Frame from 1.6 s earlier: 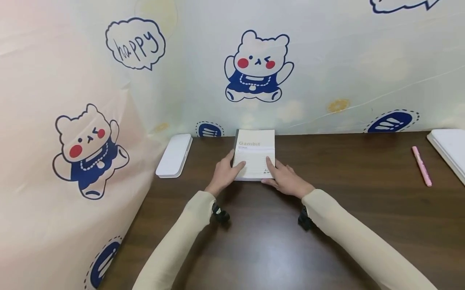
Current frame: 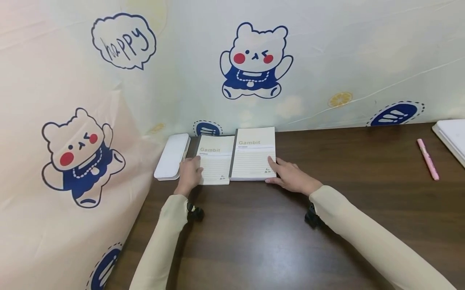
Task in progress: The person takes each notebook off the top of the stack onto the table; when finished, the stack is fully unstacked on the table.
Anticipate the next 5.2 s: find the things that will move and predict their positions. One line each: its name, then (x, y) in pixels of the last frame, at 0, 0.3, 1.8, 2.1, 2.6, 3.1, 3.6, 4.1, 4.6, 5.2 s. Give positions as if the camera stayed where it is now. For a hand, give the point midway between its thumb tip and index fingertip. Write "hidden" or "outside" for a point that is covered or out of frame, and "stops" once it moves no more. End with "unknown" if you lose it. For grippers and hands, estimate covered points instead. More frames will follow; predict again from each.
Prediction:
cream Gambit notebook: (254, 152) (254, 152) (314, 134) (310, 145) (304, 155) stops
blue Gambit notebook: hidden hidden (255, 153) (255, 153) (255, 153) (255, 153) (256, 152) (261, 148) (375, 145) (361, 152)
left hand: (193, 164) (212, 162) (233, 167) (233, 167) unknown
right hand: (260, 169) (261, 168) (323, 142) (321, 151) (312, 162) (281, 158) (262, 161) (276, 151) (397, 153) (375, 159)

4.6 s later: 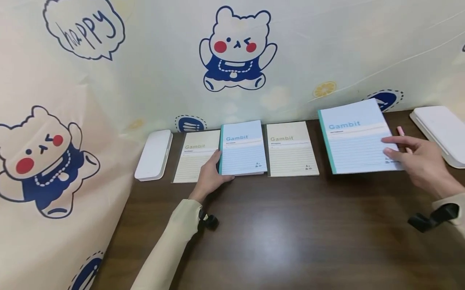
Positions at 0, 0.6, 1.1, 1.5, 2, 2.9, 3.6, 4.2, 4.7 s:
blue Gambit notebook: (360, 137) (345, 143) stops
blue Gambit notebook: (243, 147) (243, 147) (243, 147) (243, 147) (244, 149) (211, 152) (183, 226) (187, 227) (187, 227)
right hand: (381, 144) (359, 150) unknown

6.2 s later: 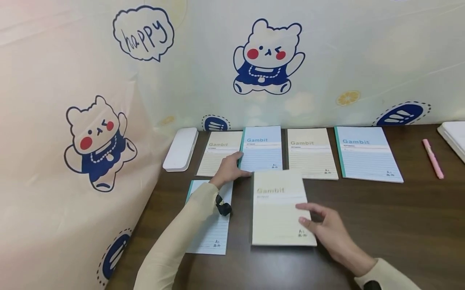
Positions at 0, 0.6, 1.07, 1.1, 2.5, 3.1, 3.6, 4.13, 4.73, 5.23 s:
cream Gambit notebook: (282, 205) (261, 214) stops
blue Gambit notebook: (262, 149) (262, 149) (262, 149) (262, 149) (262, 147) (324, 151) (336, 211) (328, 218) stops
right hand: (291, 211) (269, 224) (270, 158) (270, 157) (268, 146) (335, 158) (351, 220) (335, 233) (280, 166) (266, 158)

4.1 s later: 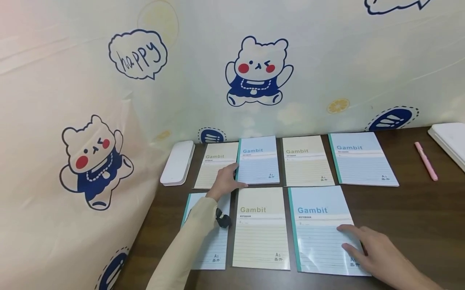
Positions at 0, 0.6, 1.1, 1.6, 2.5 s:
blue Gambit notebook: (258, 159) (258, 159) (255, 157) (262, 157) (422, 218)
right hand: (333, 242) (275, 175) (262, 167) (266, 162) (443, 238)

